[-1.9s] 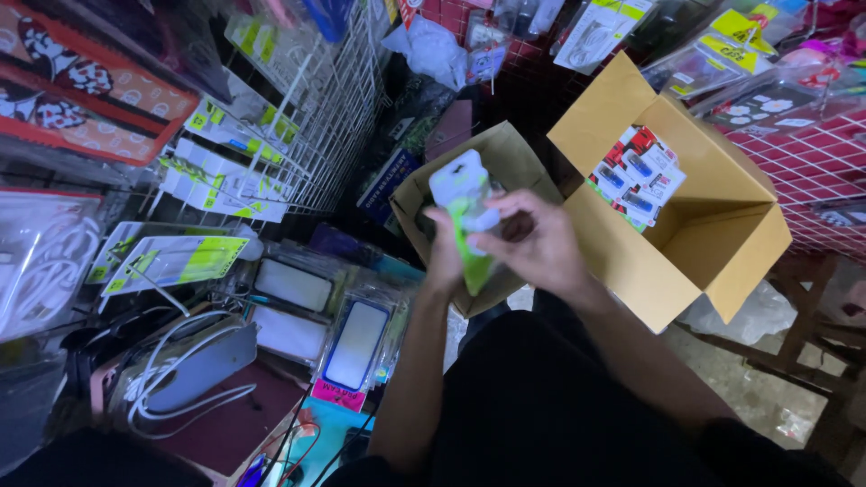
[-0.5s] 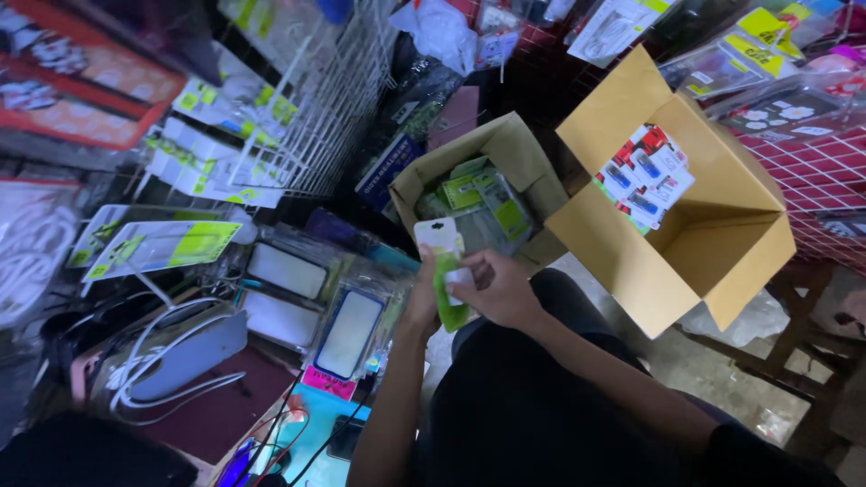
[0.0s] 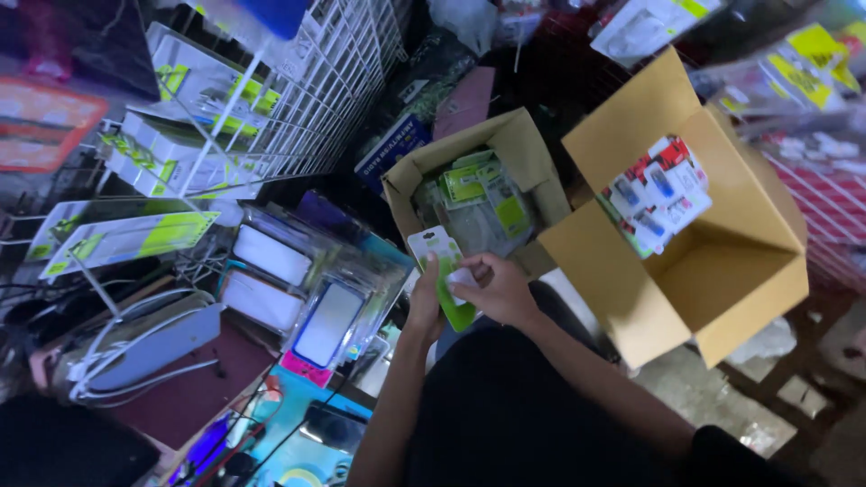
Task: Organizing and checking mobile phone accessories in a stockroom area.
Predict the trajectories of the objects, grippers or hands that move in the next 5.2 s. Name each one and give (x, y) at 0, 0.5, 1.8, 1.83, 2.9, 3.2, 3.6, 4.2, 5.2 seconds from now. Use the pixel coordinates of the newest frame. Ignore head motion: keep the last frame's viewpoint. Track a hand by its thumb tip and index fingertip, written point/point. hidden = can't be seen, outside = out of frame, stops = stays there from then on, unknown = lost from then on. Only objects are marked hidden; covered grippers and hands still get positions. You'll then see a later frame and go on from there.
green and white charger package card: (444, 276) (438, 245) (440, 229) (440, 229) (440, 224) (439, 223) (441, 231) (454, 217) (463, 239)
white charger in clear blister: (460, 280) (453, 256) (449, 241) (449, 240) (449, 233) (449, 235) (452, 240) (461, 242) (479, 245)
left hand: (428, 255)/(459, 257) (434, 256)/(446, 256) (438, 241)/(436, 235) (437, 240)/(436, 234) (438, 235)/(437, 228) (438, 235)/(438, 231) (436, 242)/(443, 236) (438, 231)/(475, 243) (477, 286)/(453, 240)
right hand: (453, 290)/(461, 268) (454, 256)/(455, 239) (465, 228)/(462, 219) (467, 227)/(463, 218) (493, 192)/(526, 179) (476, 209)/(476, 204) (449, 250)/(458, 235) (457, 244)/(466, 243) (487, 235)/(483, 208)

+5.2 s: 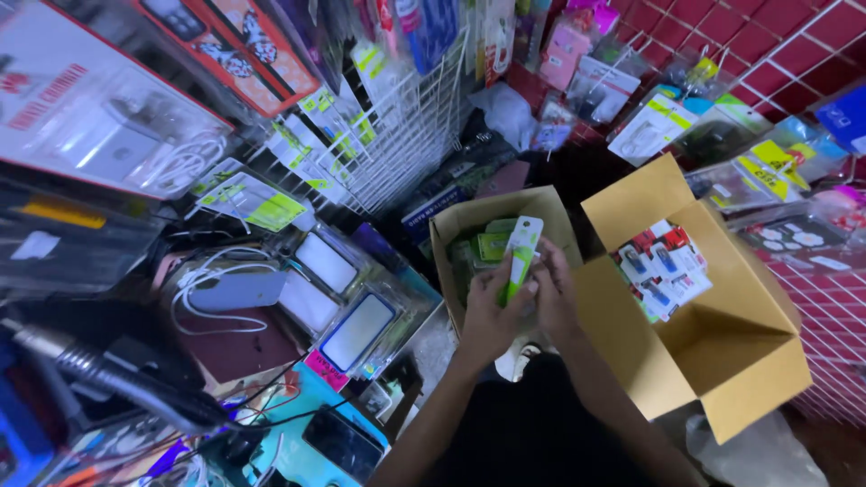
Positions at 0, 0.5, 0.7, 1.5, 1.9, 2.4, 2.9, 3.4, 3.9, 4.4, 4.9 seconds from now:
green and white charger package card: (520, 257) (559, 312) (525, 308) (509, 331) (472, 306) (429, 312) (387, 318) (393, 308) (371, 290) (325, 258) (314, 251)
white charger in clear blister: (533, 264) (626, 266) (648, 301) (582, 306) (495, 312) (435, 313) (388, 323) (395, 315) (372, 294) (326, 255) (316, 247)
left hand: (533, 291)/(514, 253) (592, 354)/(568, 321) (562, 350)/(546, 323) (552, 370)/(550, 337) (458, 336)/(482, 319) (427, 350)/(421, 328) (375, 346)/(375, 331) (378, 330)/(373, 319) (358, 304)/(356, 297) (317, 261)/(312, 263) (310, 251)/(300, 263)
right hand: (537, 260)/(535, 239) (680, 270)/(655, 246) (712, 288)/(670, 270) (627, 294)/(592, 283) (507, 303)/(493, 299) (430, 305)/(428, 299) (378, 334)/(374, 314) (387, 319)/(384, 297) (387, 302)/(388, 267) (417, 291)/(413, 272) (442, 279)/(438, 263)

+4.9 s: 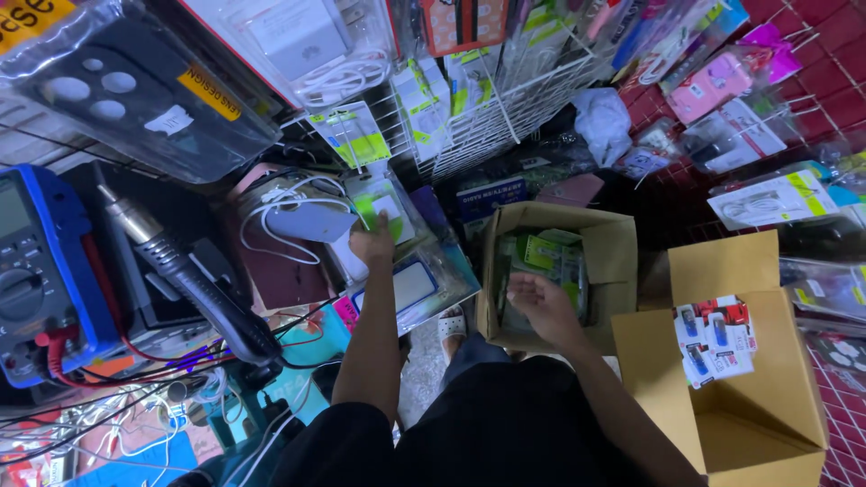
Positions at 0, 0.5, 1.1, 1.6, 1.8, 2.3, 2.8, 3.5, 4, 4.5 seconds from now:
green and white data cable package: hidden hidden hidden hidden hidden hidden hidden (549, 289) (545, 307) (549, 308)
left hand: (385, 212)/(369, 219) (399, 236)/(373, 225) (486, 249)/(478, 237) (550, 306)/(545, 294) (553, 309)/(547, 297) (553, 291)/(549, 286) (547, 299)/(546, 295) (541, 293)/(539, 287) (525, 309)/(530, 305) (514, 302)/(506, 291)
right hand: (514, 295)/(513, 277) (521, 295)/(521, 277) (568, 296)/(566, 284) (573, 315)/(575, 307) (568, 306)/(575, 296) (575, 298)/(589, 297) (571, 304)/(589, 287) (558, 304)/(561, 298) (541, 311)/(546, 312) (497, 316)/(498, 308)

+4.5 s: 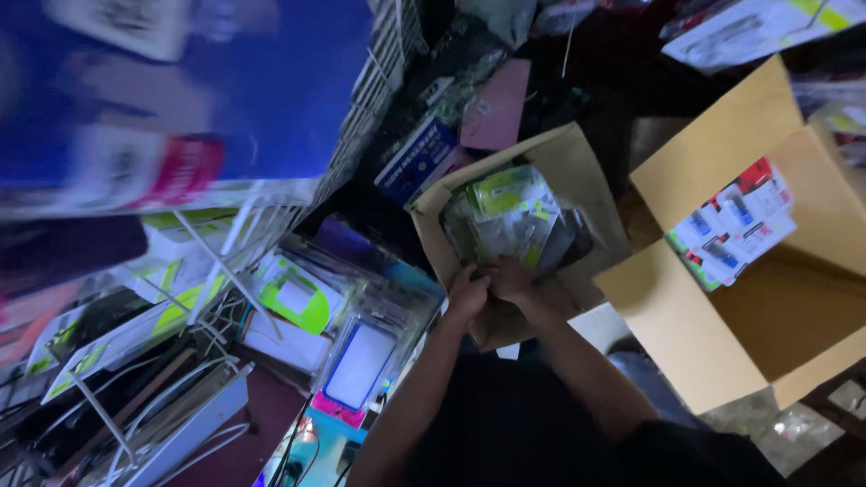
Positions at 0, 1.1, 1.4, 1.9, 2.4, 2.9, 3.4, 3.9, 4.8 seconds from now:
green and white data cable package: hidden (477, 288) (481, 315) (498, 345) (590, 417) outside outside outside outside
white cable in clear blister: hidden (481, 296) (485, 318) (504, 351) (596, 410) outside outside outside outside
left hand: (487, 277)/(474, 264) (464, 297)/(480, 289) (468, 313)/(502, 318) (453, 325)/(518, 329) (534, 384)/(588, 364) outside outside outside outside
right hand: (484, 280)/(480, 271) (484, 326)/(499, 300) (482, 363)/(497, 320) (501, 412)/(520, 335) outside/(652, 399) outside/(828, 434) outside outside outside

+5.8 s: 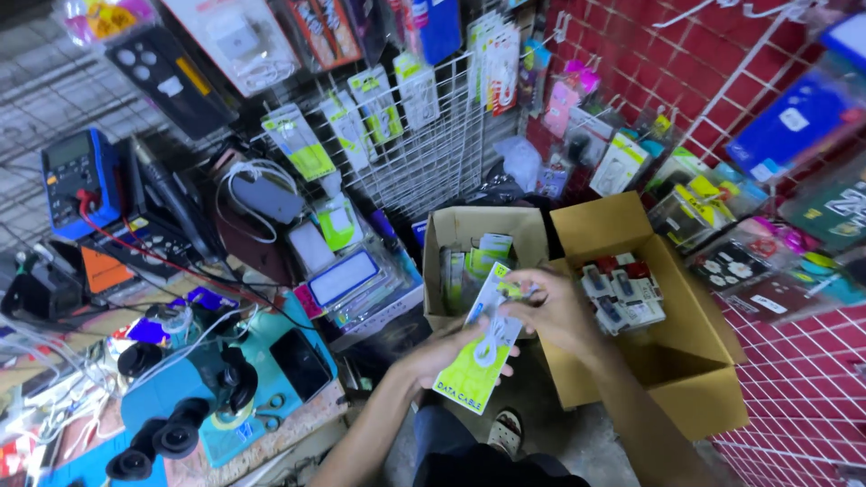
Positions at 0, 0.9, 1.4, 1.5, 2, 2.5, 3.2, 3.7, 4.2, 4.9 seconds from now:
green and white data cable package: (483, 338) (374, 286) (340, 278) (339, 277) (342, 256) (333, 243) (324, 223) (325, 224) (321, 221) (315, 218)
white cable in clear blister: (492, 331) (369, 291) (333, 279) (332, 278) (340, 254) (333, 241) (324, 221) hidden hidden hidden
left hand: (483, 318)/(508, 321) (366, 293)/(370, 270) (332, 280)/(331, 262) (332, 277)/(328, 256) (337, 244)/(323, 234) (327, 233)/(310, 234) (325, 224)/(294, 216) (316, 220)/(301, 209) (310, 215)/(300, 210) (364, 206)/(355, 193)
right hand: (504, 313)/(506, 283) (350, 274)/(345, 244) (303, 258)/(301, 238) (303, 258)/(301, 237) (359, 270)/(357, 241) (359, 252)/(349, 240) (347, 231)/(339, 223) (328, 233)/(327, 222) (319, 232)/(321, 220) (406, 219)/(405, 219)

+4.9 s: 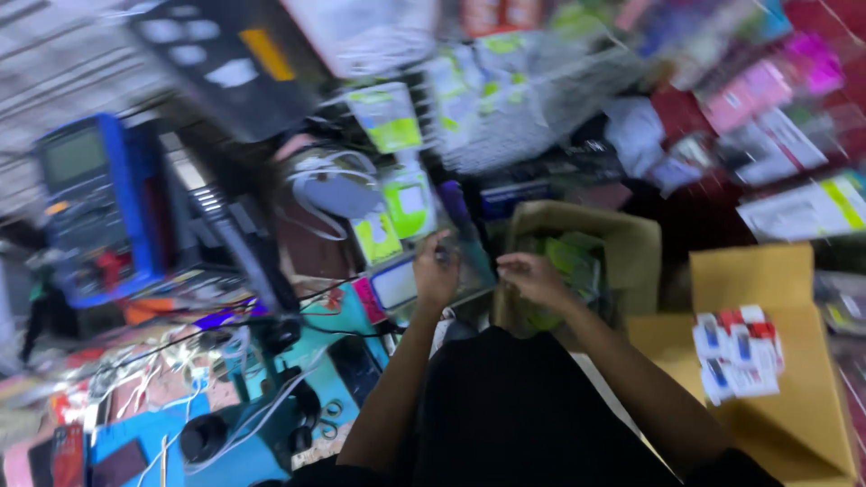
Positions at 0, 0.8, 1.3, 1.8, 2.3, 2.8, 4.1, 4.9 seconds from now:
green and white data cable package: hidden (621, 286) (627, 279) (613, 288) (613, 269) (605, 270) (655, 453) outside
white cable in clear blister: hidden (621, 288) (626, 281) (611, 289) (609, 270) (600, 276) (659, 451) outside
left hand: (456, 250)/(446, 232) (578, 317)/(574, 305) (594, 294)/(586, 285) (590, 305)/(585, 296) (590, 284)/(583, 266) (587, 262)/(598, 261) (577, 450)/(637, 433) outside
right hand: (505, 269)/(500, 261) (581, 319)/(578, 310) (591, 296)/(600, 294) (601, 296)/(597, 298) (604, 287)/(603, 285) (613, 288)/(609, 278) outside/(699, 415) outside

